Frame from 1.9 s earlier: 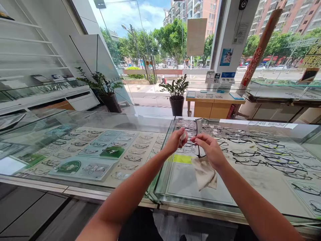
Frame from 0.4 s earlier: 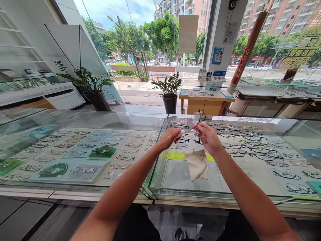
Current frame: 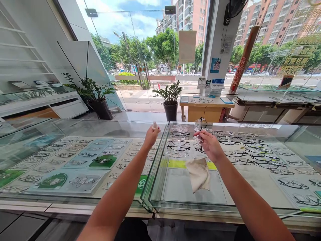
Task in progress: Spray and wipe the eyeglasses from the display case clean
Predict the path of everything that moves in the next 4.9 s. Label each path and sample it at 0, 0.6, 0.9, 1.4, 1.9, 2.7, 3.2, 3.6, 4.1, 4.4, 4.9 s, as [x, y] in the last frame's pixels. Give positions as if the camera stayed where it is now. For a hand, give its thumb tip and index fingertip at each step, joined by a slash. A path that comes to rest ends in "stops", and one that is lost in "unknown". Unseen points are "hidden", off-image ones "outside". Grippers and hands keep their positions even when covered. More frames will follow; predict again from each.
black-framed eyeglasses: [200, 133] [203, 132] [208, 129] [207, 129] [206, 129] [207, 129] [210, 128] [209, 128] [194, 140] stops
small spray bottle: [155, 127] [150, 131] stops
beige cleaning cloth: [199, 174] [199, 174] [199, 174] [199, 174] [201, 176] [202, 177] [203, 172] [183, 143] [186, 134] stops
left hand: [160, 127]/[159, 130] [155, 132]/[148, 129] [176, 134]/[174, 135] [200, 163]/[198, 159] [201, 160]/[201, 159] [208, 170]/[208, 168] [202, 155]/[199, 158] [181, 129]/[178, 134] [181, 130]/[179, 134] [182, 130]/[179, 135] [183, 132]/[183, 135]
right hand: [199, 133]/[198, 134] [203, 131]/[202, 132] [207, 129]/[206, 130] [207, 129]/[206, 130] [206, 129]/[205, 130] [206, 129]/[205, 130] [209, 128]/[208, 129] [209, 129]/[207, 130] [193, 139]/[192, 142] stops

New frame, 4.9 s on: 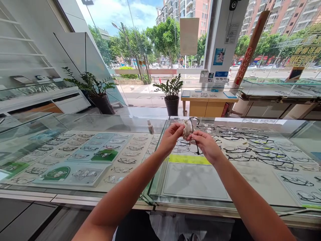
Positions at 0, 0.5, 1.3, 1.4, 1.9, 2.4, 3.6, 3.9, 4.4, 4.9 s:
black-framed eyeglasses: [193, 135] [191, 137] [195, 103] [196, 104] [193, 106] [194, 107] [195, 106] [197, 106] [197, 105] [192, 107]
beige cleaning cloth: [186, 131] [183, 132] [185, 91] [184, 91] [190, 93] [192, 94] [189, 95] [190, 92] [189, 94] [191, 97]
left hand: [183, 127]/[183, 130] [188, 131]/[186, 131] [189, 98]/[191, 99] [191, 102]/[190, 101] [193, 103]/[188, 102] [184, 95]/[186, 104] [186, 90]/[186, 103] [195, 106]/[192, 100] [189, 95]/[190, 98] [183, 88]/[186, 99]
right hand: [191, 135]/[191, 138] [190, 138]/[189, 142] [195, 103]/[193, 108] [195, 105]/[192, 110] [191, 112]/[188, 111] [192, 110]/[191, 107] [193, 110]/[192, 110] [196, 106]/[195, 109] [195, 103]/[194, 108] [188, 108]/[186, 106]

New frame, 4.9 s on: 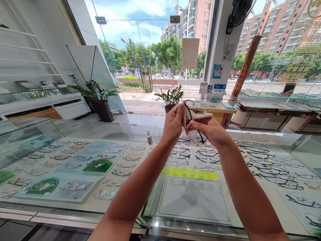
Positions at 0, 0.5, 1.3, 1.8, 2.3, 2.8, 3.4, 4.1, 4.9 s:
black-framed eyeglasses: [193, 122] [206, 107] [201, 107] [200, 109] [199, 108] [202, 107] [204, 107] [200, 107] [200, 106]
beige cleaning cloth: [193, 116] [195, 121] [195, 128] [194, 128] [193, 126] [197, 121] [197, 126] stops
left hand: [184, 104]/[186, 113] [192, 109]/[199, 115] [199, 112]/[203, 118] [200, 114]/[200, 122] [204, 121]/[200, 118] [207, 128]/[204, 116] [199, 119]/[202, 123] [196, 112]/[200, 114] [194, 112]/[201, 114]
right hand: [189, 122]/[187, 120] [209, 105]/[207, 109] [201, 109]/[200, 112] [201, 109]/[201, 112] [200, 109]/[196, 112] [204, 107]/[201, 110] [205, 107]/[202, 110] [200, 109]/[195, 111] [202, 109]/[198, 111]

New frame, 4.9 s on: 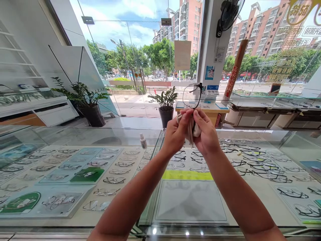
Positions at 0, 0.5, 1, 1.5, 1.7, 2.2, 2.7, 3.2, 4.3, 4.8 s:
black-framed eyeglasses: [194, 108] [195, 108] [198, 108] [193, 109] [197, 108] [194, 109] [211, 103] [217, 103] [215, 106] [206, 119]
beige cleaning cloth: [192, 130] [189, 124] [191, 128] [190, 128] [191, 128] [188, 127] [189, 122] [204, 116] [179, 132] [174, 129]
left hand: [188, 115]/[194, 116] [199, 126]/[197, 122] [192, 121]/[195, 127] [189, 114]/[194, 116] [189, 116]/[195, 120] [190, 115]/[192, 119] [178, 106]/[186, 112] [207, 132]/[212, 111] [184, 116]/[179, 128] [192, 129]/[184, 105]
right hand: [195, 111]/[191, 113] [198, 110]/[194, 114] [200, 109]/[196, 114] [193, 111]/[189, 114] [197, 110]/[194, 112] [193, 112]/[189, 115] [216, 103]/[211, 105] [212, 106]/[208, 111] [218, 106]/[215, 113] [206, 120]/[207, 128]

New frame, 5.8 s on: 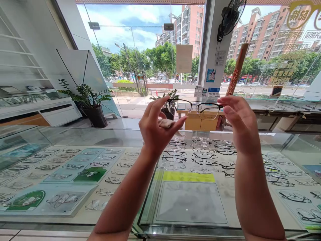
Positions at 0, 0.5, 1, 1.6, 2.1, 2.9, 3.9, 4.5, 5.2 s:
black-framed eyeglasses: [195, 108] [190, 103] [191, 106] [189, 106] [190, 106] [190, 107] [187, 105] [190, 107] [190, 107]
beige cleaning cloth: [168, 125] [168, 125] [171, 126] [172, 125] [172, 125] [171, 125] [172, 125] stops
right hand: [223, 107]/[220, 101] [204, 115]/[213, 98] [202, 114]/[210, 103] [204, 115]/[210, 103] [204, 115]/[211, 102] [204, 116]/[210, 104] [203, 116]/[209, 102] [198, 118]/[209, 103] [198, 118]/[208, 105]

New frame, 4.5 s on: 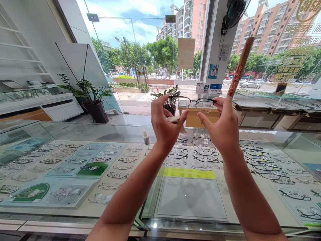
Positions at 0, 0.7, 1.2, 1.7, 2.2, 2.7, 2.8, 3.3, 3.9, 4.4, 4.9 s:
black-framed eyeglasses: [193, 102] [193, 103] [187, 103] [185, 103] [184, 103] [186, 104] [186, 104] [188, 104] [187, 106] [191, 110] [191, 111]
beige cleaning cloth: [176, 121] [176, 122] [175, 122] [173, 121] [172, 121] [171, 121] [171, 121] [175, 123] [176, 127] [175, 123] [179, 129]
left hand: [188, 111]/[169, 97] [188, 111]/[169, 96] [184, 108]/[166, 96] [183, 108]/[164, 96] [181, 108]/[162, 95] [183, 110]/[162, 95] [183, 110]/[162, 96] [185, 110]/[167, 98] [183, 111]/[173, 98] [189, 116]/[177, 97] [192, 122]/[184, 98]
right hand: [201, 114]/[213, 99] [200, 114]/[211, 101] [200, 115]/[208, 100] [208, 109]/[208, 101] [211, 106]/[210, 102] [210, 105]/[209, 103] [208, 105]/[207, 104] [210, 105]/[210, 105] [206, 109]/[206, 108] [205, 112]/[202, 107] [198, 117]/[198, 118]

